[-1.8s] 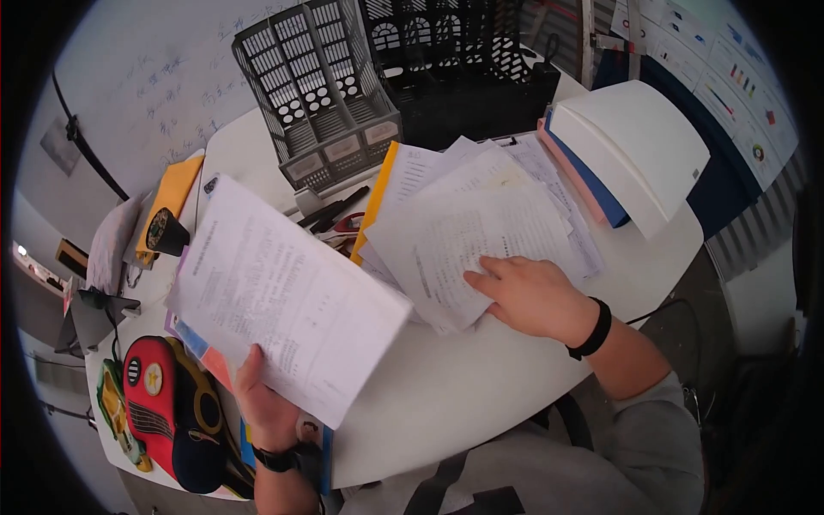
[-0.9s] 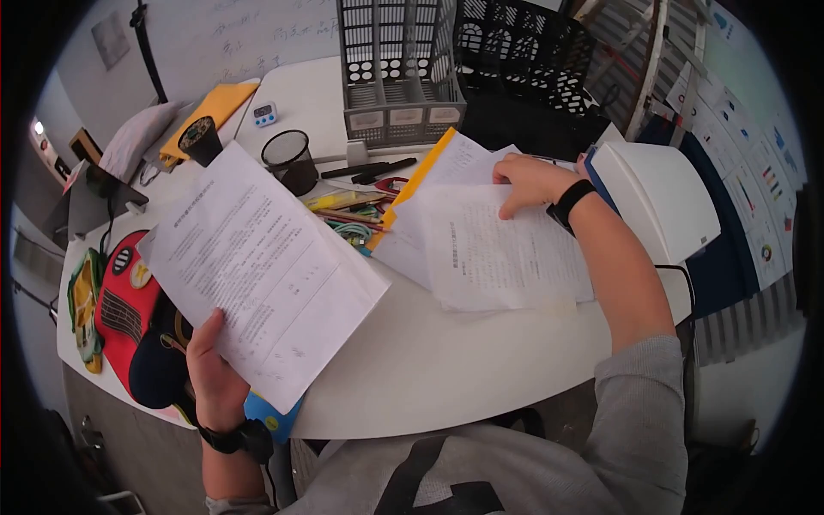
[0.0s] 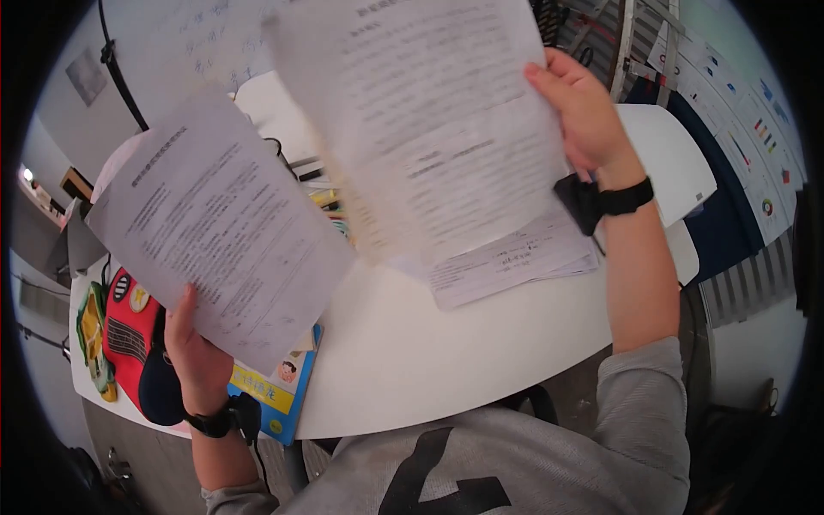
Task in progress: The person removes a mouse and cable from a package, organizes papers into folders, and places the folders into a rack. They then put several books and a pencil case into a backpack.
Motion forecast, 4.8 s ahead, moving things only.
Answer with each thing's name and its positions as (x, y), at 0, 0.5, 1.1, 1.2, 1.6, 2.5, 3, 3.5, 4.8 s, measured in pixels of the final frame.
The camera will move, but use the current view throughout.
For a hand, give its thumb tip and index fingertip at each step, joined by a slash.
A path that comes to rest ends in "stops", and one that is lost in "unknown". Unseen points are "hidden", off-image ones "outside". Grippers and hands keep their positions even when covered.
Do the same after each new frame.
stack of white papers: (221, 232) (341, 250) (349, 271) (351, 267) (345, 291) (350, 303) (342, 295) (341, 282) (349, 316)
printed sheet with title: (418, 122) (354, 233) (353, 259) (355, 255) (343, 277) (313, 239) (317, 233) (319, 262) (346, 324)
left hand: (187, 290)/(203, 259) (261, 289)/(297, 266) (286, 271)/(309, 254) (288, 265)/(313, 252) (285, 276)/(320, 268) (285, 286)/(312, 279) (286, 294)/(313, 281) (275, 274)/(310, 273) (308, 367)/(299, 339)
right hand: (522, 75)/(504, 70) (439, 211)/(425, 206) (414, 221)/(402, 210) (414, 214)/(403, 206) (436, 244)/(430, 225) (386, 183)/(374, 178) (371, 174)/(361, 161) (427, 259)/(406, 249) (419, 355)/(407, 314)

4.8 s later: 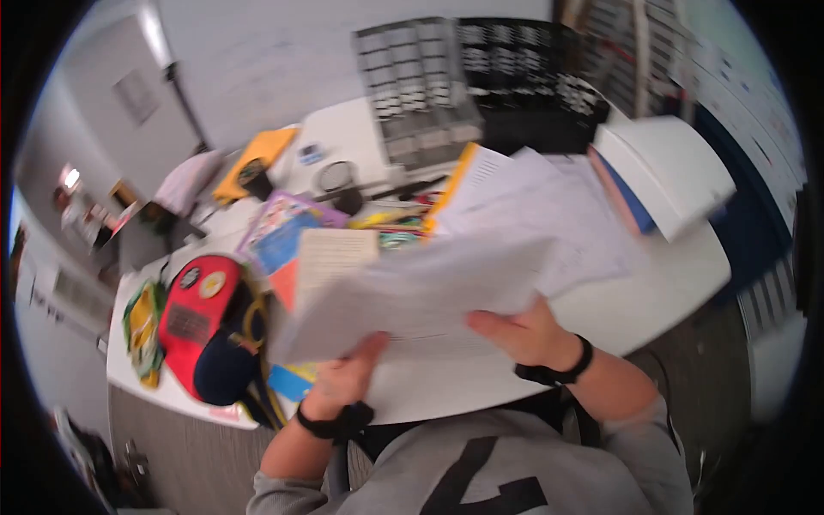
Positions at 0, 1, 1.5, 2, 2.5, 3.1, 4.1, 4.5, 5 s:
stack of white papers: (418, 294) (384, 319) (388, 326) (413, 322) (426, 276) (436, 306) (720, 350) (700, 358) (691, 347)
printed sheet with title: (418, 294) (388, 320) hidden hidden hidden hidden hidden hidden hidden
handwritten table form: (528, 219) (537, 218) (401, 331) (421, 324) (430, 284) (428, 317) hidden hidden hidden
white printed text sheet: (515, 178) (515, 178) (515, 178) (515, 178) (515, 178) (515, 178) (515, 178) (515, 178) (534, 215)
white file box: (667, 170) (667, 170) (667, 170) (667, 170) (667, 170) (667, 170) (686, 168) (669, 175) (665, 171)
left hand: (375, 346)/(370, 320) (347, 334)/(356, 312) (338, 312)/(373, 313) (371, 320)/(387, 311) (377, 343)/(385, 310) (391, 347)/(390, 319) (710, 211)/(698, 179) (640, 139)/(637, 133) (498, 210)/(472, 190)
right hand: (477, 319)/(468, 287) (556, 257)/(546, 250) (498, 355)/(485, 360) (497, 353)/(483, 352) (507, 314)/(504, 253) (488, 332)/(479, 298) (716, 376)/(718, 361) (698, 385)/(698, 375) (698, 371)/(695, 358)

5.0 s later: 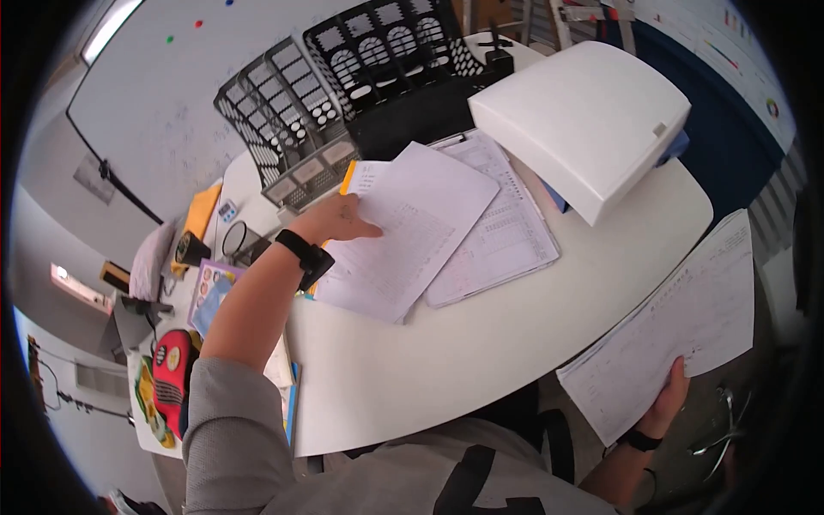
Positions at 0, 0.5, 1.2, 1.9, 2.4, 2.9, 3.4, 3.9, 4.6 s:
stack of white papers: (669, 328) (639, 321) (528, 266) (413, 316) (423, 343) (339, 355) (278, 329) (267, 395) (276, 380)
white printed text sheet: (406, 232) (363, 227) (339, 360) (324, 375) (321, 378) (272, 293) (256, 267) hidden hidden
left hand: (377, 231)/(353, 214) (342, 229)/(346, 211) (317, 329)/(320, 299) (301, 405)/(301, 379) (297, 370)/(308, 359) (245, 321)/(265, 304) (209, 388)/(206, 325) (222, 411)/(198, 372) (280, 405)/(268, 373)
right hand: (679, 361)/(677, 339) (658, 349)/(659, 319) (553, 320)/(552, 275) (442, 310)/(437, 288) (459, 346)/(453, 319) (374, 329)/(358, 297) (352, 349)/(328, 314) (336, 401)/(318, 360) (342, 401)/(328, 377)

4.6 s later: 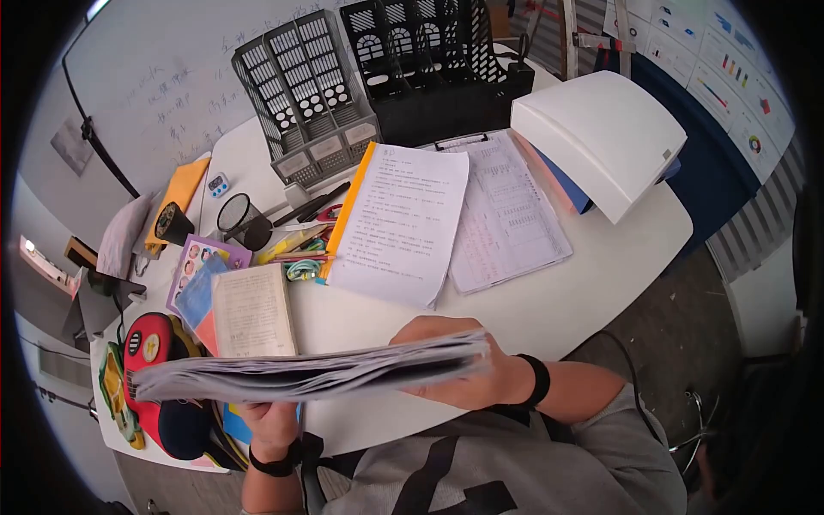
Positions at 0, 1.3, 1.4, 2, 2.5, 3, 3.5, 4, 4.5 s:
stack of white papers: (309, 371) (328, 343) (292, 390) (302, 315) (345, 299) (340, 272) (343, 304) (430, 317) (623, 296)
left hand: (303, 401)/(284, 364) (339, 418)/(345, 382) (338, 423)/(338, 391) (316, 406)/(322, 388) (328, 408)/(334, 402) (322, 402)/(324, 383) (283, 319)/(292, 291) (371, 323)/(378, 294) (515, 259)/(521, 243)
right hand: (409, 386)/(395, 360) (419, 373)/(404, 342) (409, 386)/(391, 355) (402, 383)/(399, 377) (423, 379)/(410, 367) (430, 384)/(417, 377) (454, 395)/(445, 397) (477, 359)/(463, 346) (609, 335)/(616, 312)

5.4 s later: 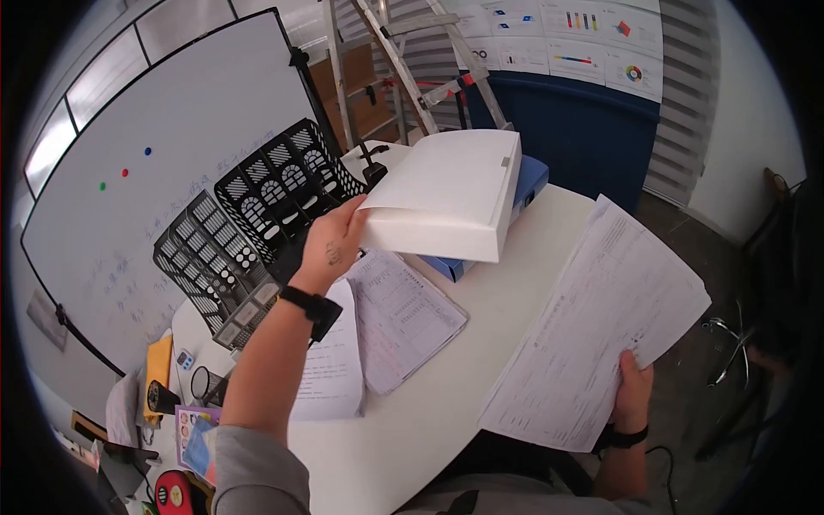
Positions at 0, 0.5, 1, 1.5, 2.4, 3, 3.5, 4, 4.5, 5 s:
stack of white papers: (599, 328) (523, 342) (407, 375) (390, 384) (390, 384) (390, 384) (390, 384) (390, 384) (390, 384) (417, 405)
white file box: (444, 193) (283, 422) (263, 467) (289, 452) (285, 448) (282, 445) (274, 445) (280, 454) (296, 449) (298, 450)
left hand: (363, 215)/(361, 202) (190, 461)/(168, 441) outside outside outside/(279, 514) (315, 511)/(305, 487) outside/(219, 509) outside outside outside
right hand: (626, 353)/(627, 332) (569, 353)/(562, 335) (437, 356)/(433, 354) (430, 378)/(426, 348) (352, 503)/(325, 492) (360, 511)/(352, 498) (364, 506)/(338, 486) (376, 462)/(358, 445) (506, 403)/(509, 410) (497, 420)/(490, 425)

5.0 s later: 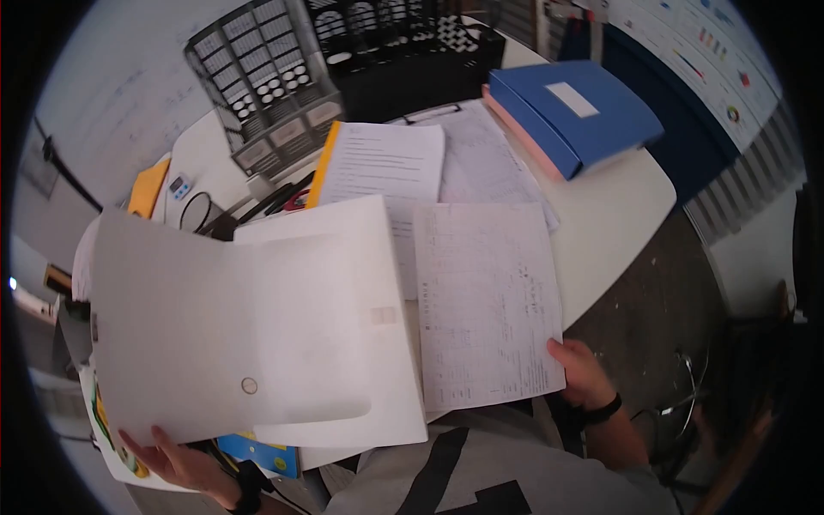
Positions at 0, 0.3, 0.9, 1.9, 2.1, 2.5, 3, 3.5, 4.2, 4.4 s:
stack of white papers: (489, 303) (506, 298) (262, 363) (134, 335) (157, 334) (225, 337) (294, 341) stops
white file box: (315, 328) (296, 337) (170, 371) (288, 347) (298, 342) (316, 335) (300, 338) (301, 338) (315, 331) (321, 318)
left hand: (146, 433)/(120, 428) (156, 437)/(125, 432) (158, 449)/(136, 433) (116, 408)/(113, 382) (131, 392)/(133, 370) (190, 383)/(195, 362) (277, 386)/(290, 360) (218, 393)/(211, 367) (228, 502)/(222, 425) (271, 442)/(248, 382)
right hand: (550, 346)/(534, 349) (588, 344)/(578, 337) (378, 358)/(360, 350) (377, 468)/(337, 432) (379, 463)/(337, 431) (382, 462)/(340, 432) (383, 463)/(344, 437) (387, 461)/(347, 434) (441, 359)/(449, 294) (452, 342)/(438, 302)

